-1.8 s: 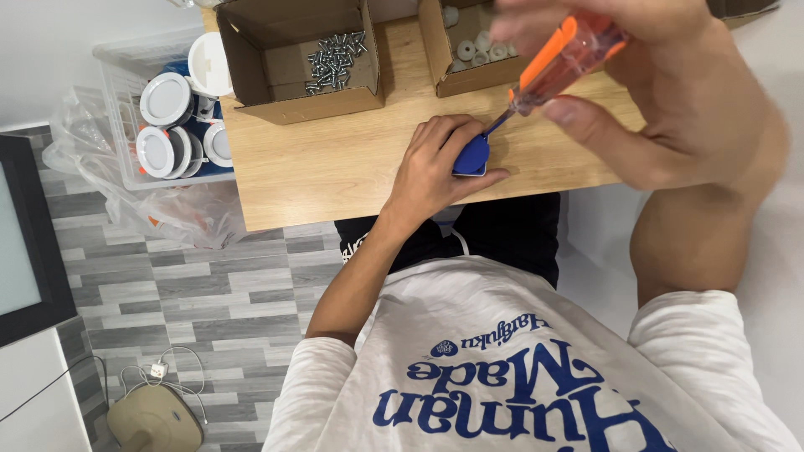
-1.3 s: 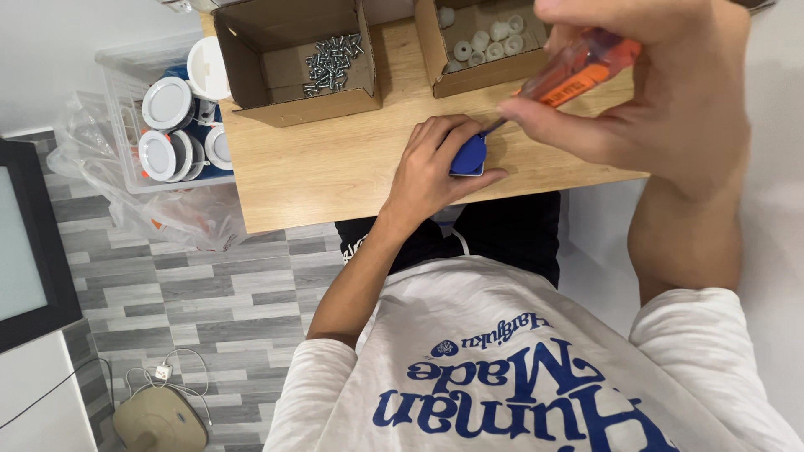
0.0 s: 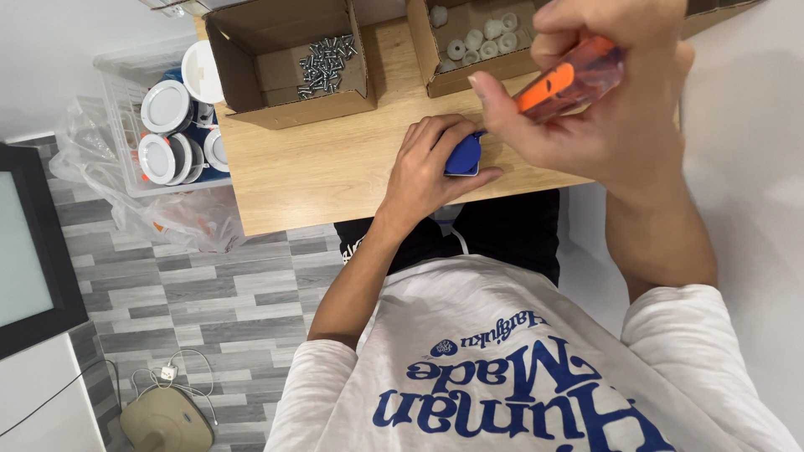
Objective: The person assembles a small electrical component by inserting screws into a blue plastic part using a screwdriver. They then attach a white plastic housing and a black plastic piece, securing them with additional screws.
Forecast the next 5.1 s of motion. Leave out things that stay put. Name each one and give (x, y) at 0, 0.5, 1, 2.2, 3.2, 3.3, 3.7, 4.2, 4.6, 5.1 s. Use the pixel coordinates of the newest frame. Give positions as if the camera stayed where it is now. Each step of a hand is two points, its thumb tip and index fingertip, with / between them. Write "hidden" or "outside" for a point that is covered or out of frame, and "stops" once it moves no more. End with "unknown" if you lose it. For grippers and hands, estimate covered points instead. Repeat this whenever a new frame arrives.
orange-handled screwdriver: (530, 103) (515, 104) (519, 104) (516, 114) (458, 70) (454, 67) (439, 55) (403, 42) (448, 57) (553, 89)
small silver screw: hidden hidden hidden hidden hidden hidden hidden (309, 43) (313, 58) (347, 84)
left hand: (504, 179)/(479, 132) (504, 180)/(478, 131) (505, 179)/(477, 132) (503, 165)/(477, 131) (504, 173)/(473, 131) (502, 176)/(473, 133) (496, 167)/(478, 133) (500, 169)/(482, 132) (504, 180)/(478, 130) (425, 161)/(387, 127)
right hand: (477, 84)/(558, 30) (556, 107)/(530, 74) (486, 143)/(520, 65) (491, 138)/(541, 67) unknown

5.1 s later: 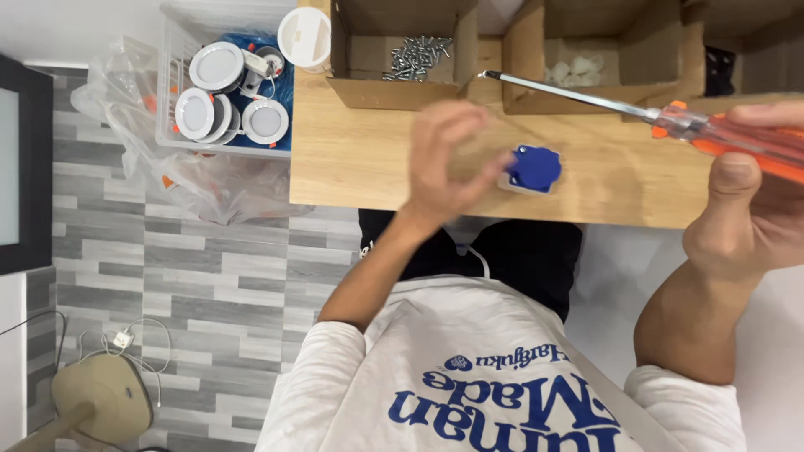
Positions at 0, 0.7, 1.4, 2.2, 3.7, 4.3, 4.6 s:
orange-handled screwdriver: (672, 122) (707, 218) (701, 185) (688, 168) (670, 153) (670, 151) (663, 149)
white socket housing with blue cap: (533, 169) (533, 169) (533, 169) (531, 184) stops
small silver screw: (481, 74) (504, 140) (529, 159) (579, 178) (590, 176) (566, 178) (573, 179)
left hand: (517, 165)/(492, 126) (510, 145)/(513, 133) (540, 176)/(542, 162) (555, 224)/(560, 170) (558, 227)/(562, 179) stops
right hand: (739, 154)/(736, 125) (782, 269)/(793, 234) (782, 209)/(761, 171) (727, 166)/(741, 149) (707, 158)/(704, 131) (617, 117)/(703, 154) (592, 151)/(721, 115)

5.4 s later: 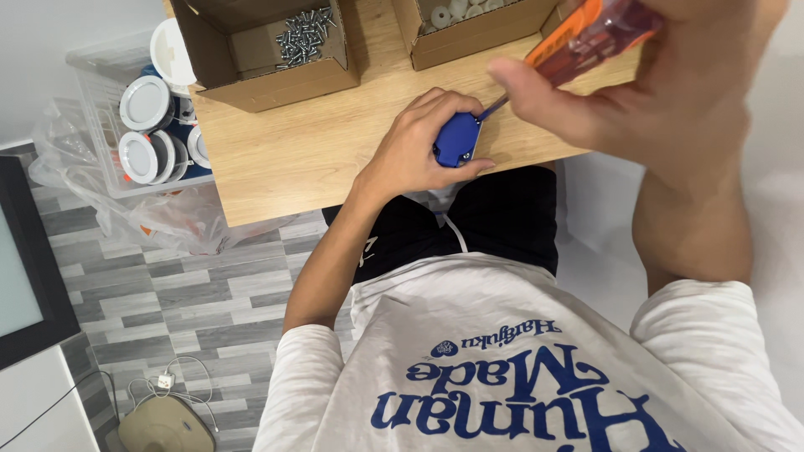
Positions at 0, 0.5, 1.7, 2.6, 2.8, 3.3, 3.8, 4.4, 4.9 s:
orange-handled screwdriver: (543, 63) (529, 69) (534, 79) (536, 81) (529, 88) (522, 75) (529, 71) (522, 70) (527, 77)
right hand: (498, 70)/outside (546, 78)/(597, 34) (558, 72)/(573, 46) (554, 97)/(563, 23) (526, 128)/(567, 20) (540, 87)/(527, 5) (487, 89)/(564, 18) (553, 87)/(552, 6) (498, 106)/(569, 4)

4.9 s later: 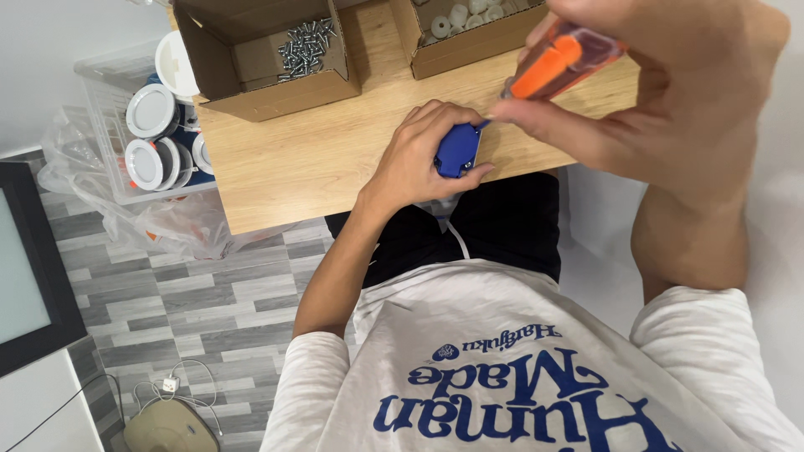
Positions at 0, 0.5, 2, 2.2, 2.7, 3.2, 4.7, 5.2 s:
orange-handled screwdriver: (521, 88) (536, 101) (528, 105) (521, 100) (513, 95) (518, 116) (602, 117) (538, 80)
small silver screw: (477, 129) (478, 131) (477, 132) (478, 132) (478, 145) (483, 168) (474, 135) (479, 128)
left hand: (495, 173)/(482, 131) (495, 175)/(484, 133) (494, 174)/(481, 132) (494, 173)/(481, 130) (493, 174)/(477, 132) (492, 177)/(478, 134) (491, 174)/(476, 139) (497, 182)/(467, 121)
right hand: (494, 116)/(561, 17) (469, 93)/(570, 38) (559, 105)/(541, 63) (518, 153)/(541, 38) (526, 106)/(533, 76) (473, 153)/(532, 103) (656, 29)/(622, 95) (500, 102)/(515, 84)

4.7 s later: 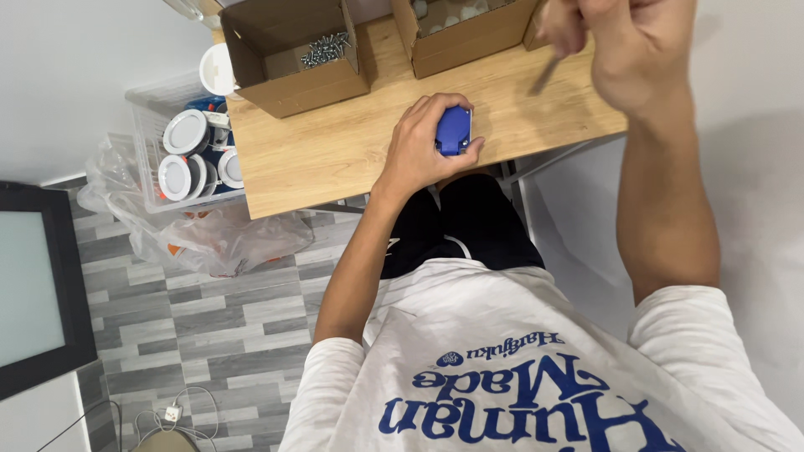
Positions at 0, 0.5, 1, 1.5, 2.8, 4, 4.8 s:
orange-handled screwdriver: (559, 53) (520, 65) (487, 77) hidden (460, 53) stops
white socket housing with blue cap: (454, 131) (456, 127) (441, 104) outside outside outside outside
left hand: (484, 149)/(469, 116) (489, 155)/(461, 103) (461, 145)/(433, 84) (469, 27)/outside outside outside outside
right hand: outside/(579, 45) (490, 88)/(502, 75) (474, 100)/(472, 82) (478, 96)/(460, 58) outside outside outside

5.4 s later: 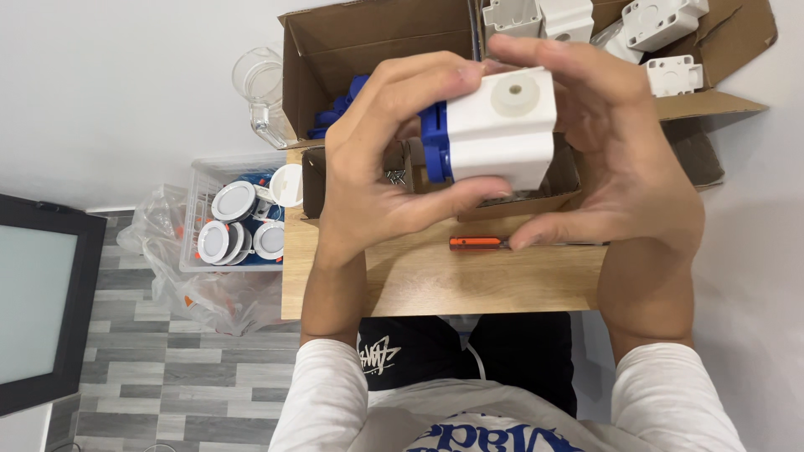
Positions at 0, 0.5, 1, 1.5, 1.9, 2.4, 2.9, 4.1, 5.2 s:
white socket housing with blue cap: (490, 131) (515, 130) (513, 121) (513, 103) (511, 118) (477, 147) (219, 136) (275, 247) hidden
left hand: (512, 195)/(470, 84) (507, 176)/(493, 107) (505, 196)/(476, 50) (502, 169)/(483, 88) (522, 219)/(481, 61) (492, 199)/(477, 132) (274, 152)/(173, 130) (303, 250)/(294, 239) (398, 89)/(370, 82)
right hand: (524, 263)/(536, 60) (528, 188)/(540, 76) (514, 161)/(547, 118) (530, 209)/(580, 23) (515, 184)/(581, 72) (537, 238)/(580, 158) (632, 441)/outside outside unknown

